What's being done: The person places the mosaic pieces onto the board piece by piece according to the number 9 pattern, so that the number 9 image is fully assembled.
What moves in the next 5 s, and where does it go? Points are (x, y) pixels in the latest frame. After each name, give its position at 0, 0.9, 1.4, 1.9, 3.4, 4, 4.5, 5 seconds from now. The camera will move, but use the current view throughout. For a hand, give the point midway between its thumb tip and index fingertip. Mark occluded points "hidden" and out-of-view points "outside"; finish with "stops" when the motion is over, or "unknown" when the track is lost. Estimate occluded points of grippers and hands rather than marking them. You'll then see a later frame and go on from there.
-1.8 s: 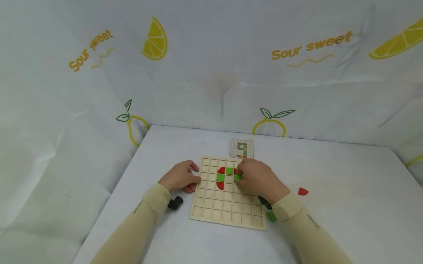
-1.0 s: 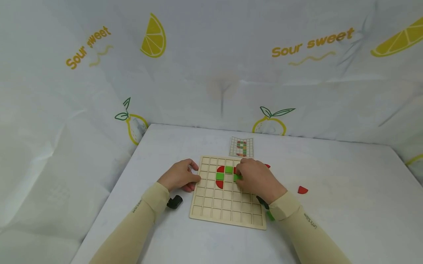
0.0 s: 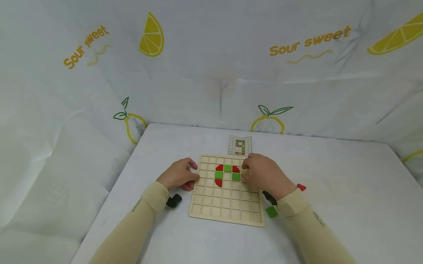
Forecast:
green square tile: hidden (275, 189) (277, 191) (272, 188) (228, 183) stops
right hand: (250, 175) (282, 194) (285, 197) (281, 194) (238, 185) stops

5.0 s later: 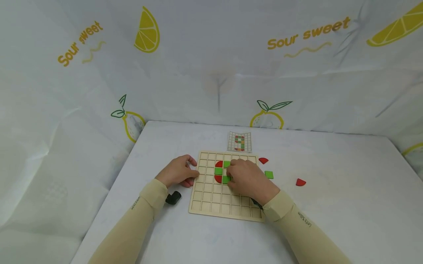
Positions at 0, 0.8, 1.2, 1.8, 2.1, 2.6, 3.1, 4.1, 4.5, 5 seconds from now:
orange square tile: (289, 205) (289, 205) (289, 205) (288, 203) (281, 198) (258, 182) (241, 178) (235, 181) stops
right hand: (236, 183) (262, 183) (292, 204) (295, 208) (288, 202) (265, 186) (247, 182) (242, 183) stops

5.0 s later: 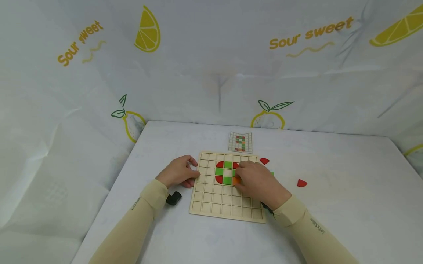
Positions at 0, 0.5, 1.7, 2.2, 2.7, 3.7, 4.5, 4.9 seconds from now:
green square tile: (272, 208) (272, 208) (272, 207) (274, 203) (272, 194) (238, 190) stops
right hand: (243, 184) (251, 178) (282, 213) (281, 210) (279, 198) (244, 193) stops

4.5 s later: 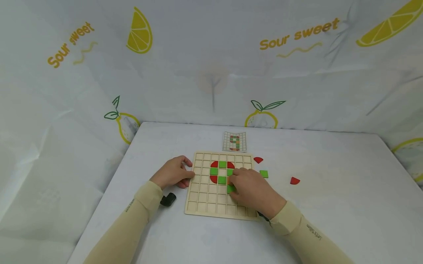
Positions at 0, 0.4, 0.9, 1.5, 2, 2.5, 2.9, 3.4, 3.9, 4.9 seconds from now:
green square tile: (264, 174) (264, 174) (264, 174) (264, 173) (264, 173) (265, 173) (258, 176) (238, 190) (231, 198) (230, 198)
right hand: (237, 192) (237, 192) (249, 182) (272, 176) (270, 177) (271, 177) (264, 181) (246, 193) (241, 202) (239, 202)

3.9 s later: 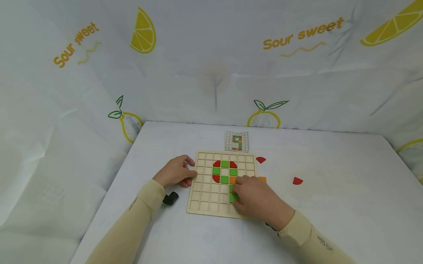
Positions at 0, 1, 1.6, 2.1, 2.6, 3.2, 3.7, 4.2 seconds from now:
red quarter-circle tile: (297, 180) (297, 180) (297, 180) (298, 180) (298, 181) (298, 180) (285, 183) (260, 188)
right hand: (243, 202) (241, 201) (267, 190) (304, 184) (305, 185) (304, 187) (291, 189) (267, 192)

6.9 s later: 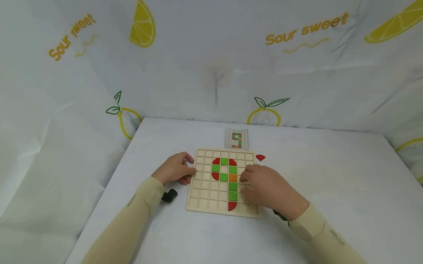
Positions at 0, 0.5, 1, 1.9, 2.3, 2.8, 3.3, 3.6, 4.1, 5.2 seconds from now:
orange square tile: (262, 178) (262, 178) (262, 178) (262, 176) (254, 179) (232, 191) (223, 203) stops
right hand: (248, 189) (269, 179) (268, 181) (269, 180) (259, 183) (240, 194) (231, 204) (230, 206) (230, 206) (234, 200)

